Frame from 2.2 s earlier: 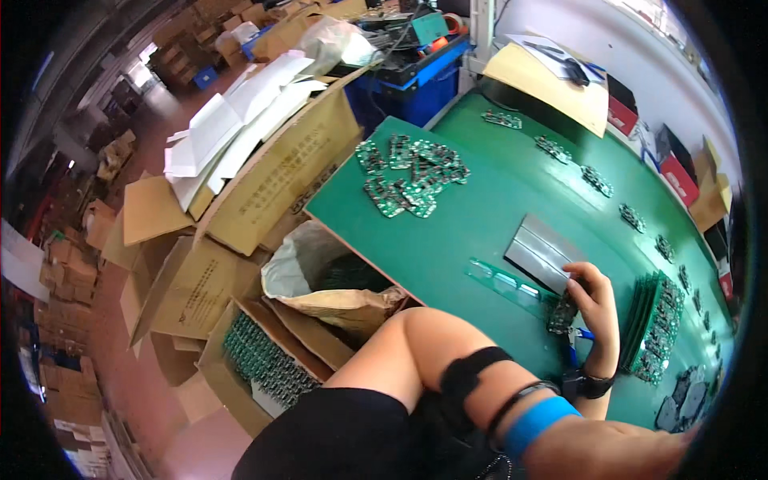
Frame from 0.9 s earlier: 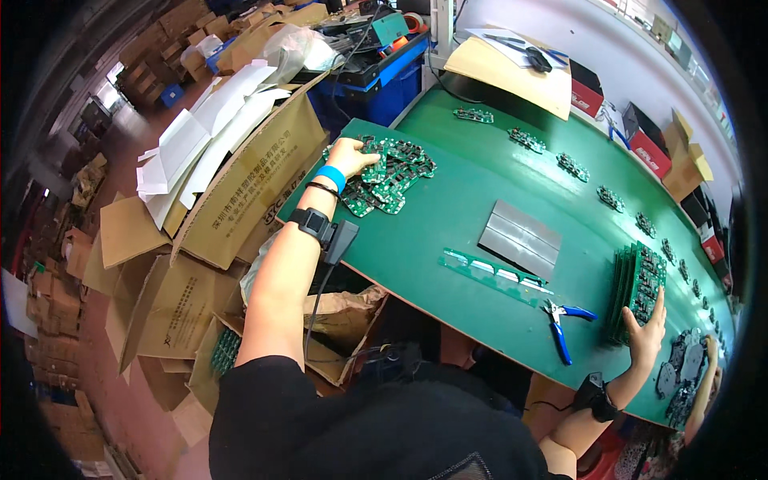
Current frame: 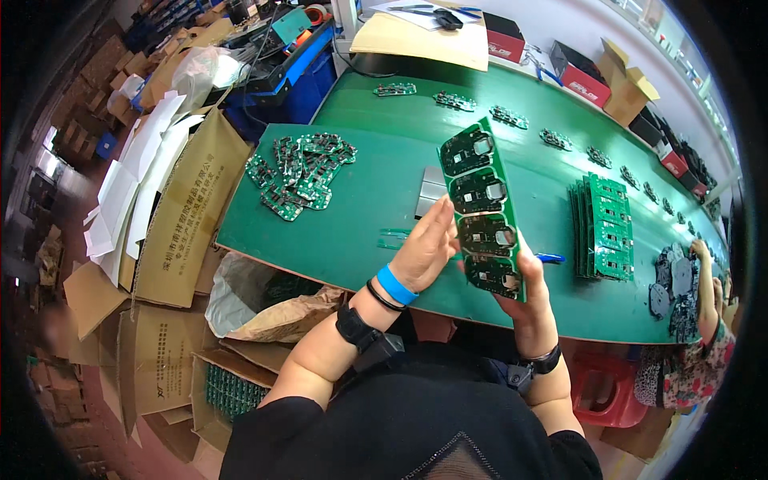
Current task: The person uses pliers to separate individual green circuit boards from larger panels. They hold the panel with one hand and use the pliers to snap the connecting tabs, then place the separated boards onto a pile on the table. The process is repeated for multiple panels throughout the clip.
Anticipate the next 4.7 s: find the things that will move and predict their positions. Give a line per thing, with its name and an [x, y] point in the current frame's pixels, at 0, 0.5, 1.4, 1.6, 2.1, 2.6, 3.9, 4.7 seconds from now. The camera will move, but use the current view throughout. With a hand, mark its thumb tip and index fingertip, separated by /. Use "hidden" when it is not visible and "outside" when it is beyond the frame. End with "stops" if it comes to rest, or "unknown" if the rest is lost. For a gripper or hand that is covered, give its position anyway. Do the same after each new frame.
blue-handled cutting pliers: [544, 258] [521, 269] [479, 219] [481, 221] [484, 224] [482, 222] [468, 244] [467, 246]
green four-board circuit panel: [482, 210] [432, 211] [452, 241] [456, 241] [462, 242] [458, 240] [451, 236] [451, 235]
left hand: [444, 199]/[466, 192] [388, 190]/[425, 187] [404, 229]/[423, 212] [406, 231]/[426, 214] [409, 231]/[429, 214] [406, 230]/[424, 213] [393, 217]/[418, 203] [400, 220]/[422, 206]
right hand: [521, 249]/[489, 211] [523, 311]/[548, 254] [484, 242]/[488, 198] [486, 243]/[490, 199] [492, 246]/[494, 201] [487, 244]/[492, 203] [475, 268]/[480, 222] [477, 269]/[478, 224]

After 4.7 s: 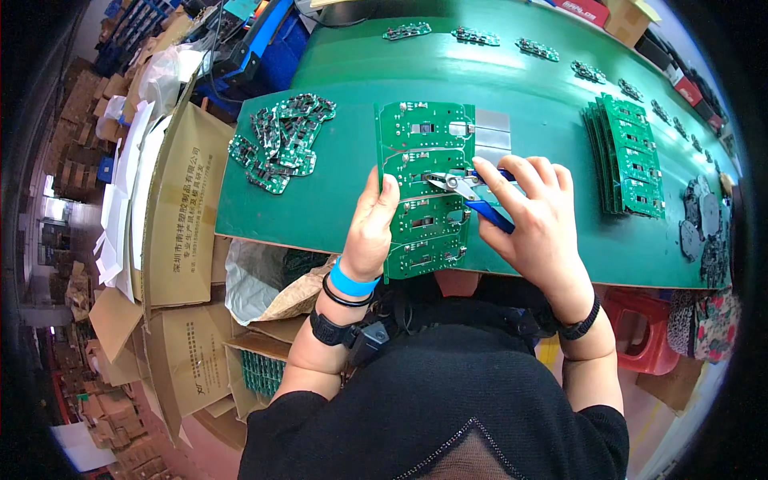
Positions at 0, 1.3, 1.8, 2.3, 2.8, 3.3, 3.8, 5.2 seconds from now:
blue-handled cutting pliers: [472, 191] [490, 178] [456, 209] [455, 207] [464, 199] [447, 204] [471, 181] [446, 225]
green four-board circuit panel: [425, 190] [403, 183] [404, 172] [403, 171] [394, 173] [390, 172] [390, 194] [380, 153]
left hand: [388, 172]/[414, 151] [347, 160]/[408, 142] [356, 149]/[390, 128] [356, 149]/[389, 128] [349, 150]/[380, 132] [342, 153]/[376, 132] [341, 173]/[396, 153] [333, 133]/[365, 114]
right hand: [489, 216]/[481, 164] [495, 200]/[503, 155] [478, 231]/[466, 179] [475, 233]/[463, 182] [478, 227]/[469, 177] [467, 227]/[454, 182] [485, 202]/[480, 160] [468, 245]/[451, 200]

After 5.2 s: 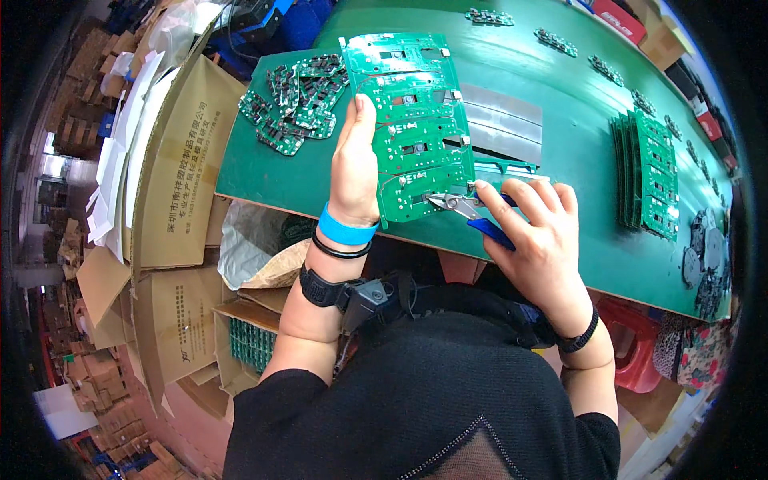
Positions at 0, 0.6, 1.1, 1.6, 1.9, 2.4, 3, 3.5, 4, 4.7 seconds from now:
blue-handled cutting pliers: [475, 211] [512, 167] [540, 224] [557, 218] stops
green four-board circuit panel: [412, 125] [419, 160] [423, 164] [464, 198] [444, 89] [503, 82] [501, 98] [492, 80] [497, 85] [499, 91]
left hand: [364, 96]/[400, 81] [369, 130]/[433, 123] [379, 130]/[445, 122] [413, 138]/[478, 153] [420, 72]/[437, 52] [506, 76]/[514, 55] [511, 92]/[518, 76] [518, 59]/[506, 54] [524, 64]/[512, 56] [530, 59]/[512, 66]
right hand: [491, 235]/[484, 186] [517, 188]/[522, 147] [547, 240]/[555, 203] [508, 189]/[512, 179] [512, 172]/[512, 169] [517, 178]/[512, 177] [501, 181]/[506, 184] [524, 169]/[515, 157] [527, 173]/[528, 155] [559, 144]/[560, 144]

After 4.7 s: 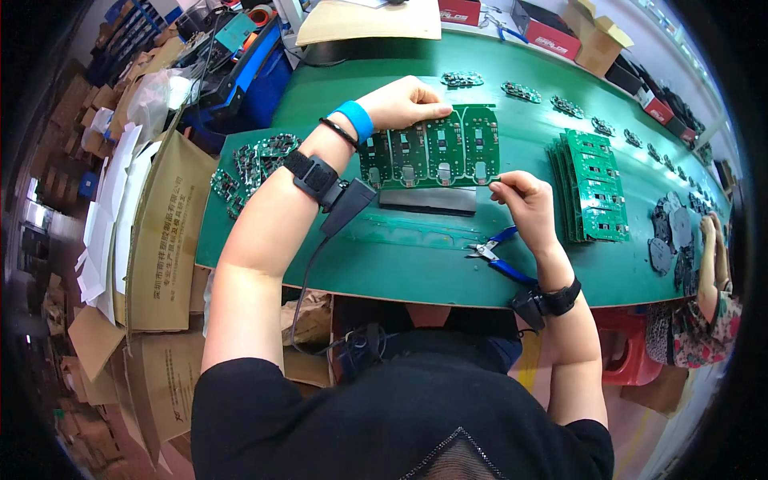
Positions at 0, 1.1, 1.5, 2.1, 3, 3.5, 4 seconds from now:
small green circuit board: hidden hidden hidden hidden [412, 138] [404, 80] [431, 78]
small green circuit board: hidden hidden hidden hidden [382, 143] [380, 95] [422, 99]
pair of small green circuit boards: hidden hidden hidden hidden [456, 143] [456, 155] [484, 182]
thin green panel edge strip: hidden hidden [432, 183] [414, 247] stops
left hand: [452, 114]/[439, 123] [451, 117]/[437, 116] [443, 111]/[432, 123] [439, 114]/[426, 132] [417, 119]/[411, 121] [390, 59]/[388, 67] [415, 66]/[405, 70]
right hand: [492, 184]/[493, 183] [464, 215]/[460, 202] [491, 179]/[492, 177] [487, 199]/[475, 168] [454, 127]/[460, 122] [447, 136]/[449, 137] [473, 174]/[473, 171]

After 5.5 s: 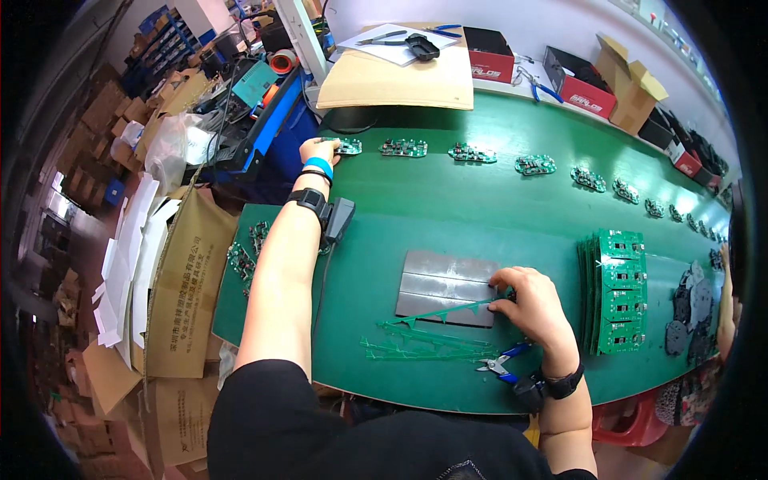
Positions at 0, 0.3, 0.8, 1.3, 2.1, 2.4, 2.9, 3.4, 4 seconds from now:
blue-handled cutting pliers: [504, 365] [504, 365] [504, 365] [504, 365] [504, 365] [504, 365] [516, 343] [455, 328] [455, 330]
green four-board circuit panel: [622, 290] [622, 290] [622, 290] [620, 282] [500, 293] [390, 309] [391, 339] [395, 352] [403, 359]
pair of small green circuit boards: [506, 292] [506, 301] [479, 309] [276, 235] [268, 253] stops
toothed green panel edge strip: [442, 312] [436, 305] [449, 316] [462, 327] [462, 327] [462, 327] [462, 327] hidden hidden
left hand: [340, 141]/[327, 136] [337, 131]/[315, 129] [490, 317]/[503, 274] [283, 237]/[275, 215] [455, 322]/[466, 275] [350, 285]/[405, 276] [338, 308]/[402, 298] [355, 330]/[402, 318] [369, 343]/[403, 314]
right hand: [494, 303]/[497, 287] [493, 309]/[497, 302] [492, 273]/[490, 249] [613, 286]/[644, 248] [507, 359]/[563, 278] [509, 385]/[532, 312] [512, 376]/[517, 328] [462, 348]/[464, 310] [464, 351]/[463, 313]

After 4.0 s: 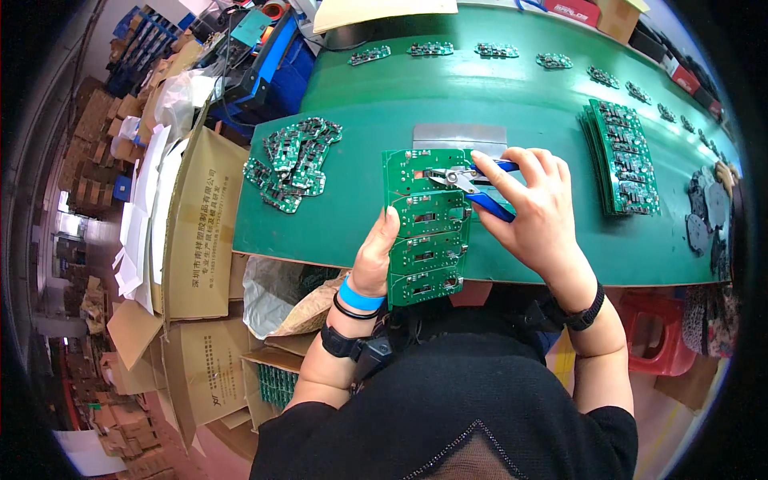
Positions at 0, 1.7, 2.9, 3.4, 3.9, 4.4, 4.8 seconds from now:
blue-handled cutting pliers: [474, 184] [480, 198] [461, 208] [463, 208] [461, 207] [492, 191] [477, 198]
green four-board circuit panel: [427, 226] [399, 223] [414, 210] [415, 211] [412, 210] [394, 217] [398, 216]
left hand: [390, 204]/[421, 178] [346, 198]/[404, 177] [364, 192]/[420, 178] [368, 190]/[421, 177] [368, 190]/[418, 175] [340, 193]/[401, 176] [343, 190]/[399, 168]
right hand: [488, 208]/[478, 156] [485, 216]/[482, 177] [479, 233]/[466, 181] [479, 233]/[467, 182] [474, 233]/[465, 183] [498, 214]/[493, 171] [487, 217]/[482, 172]

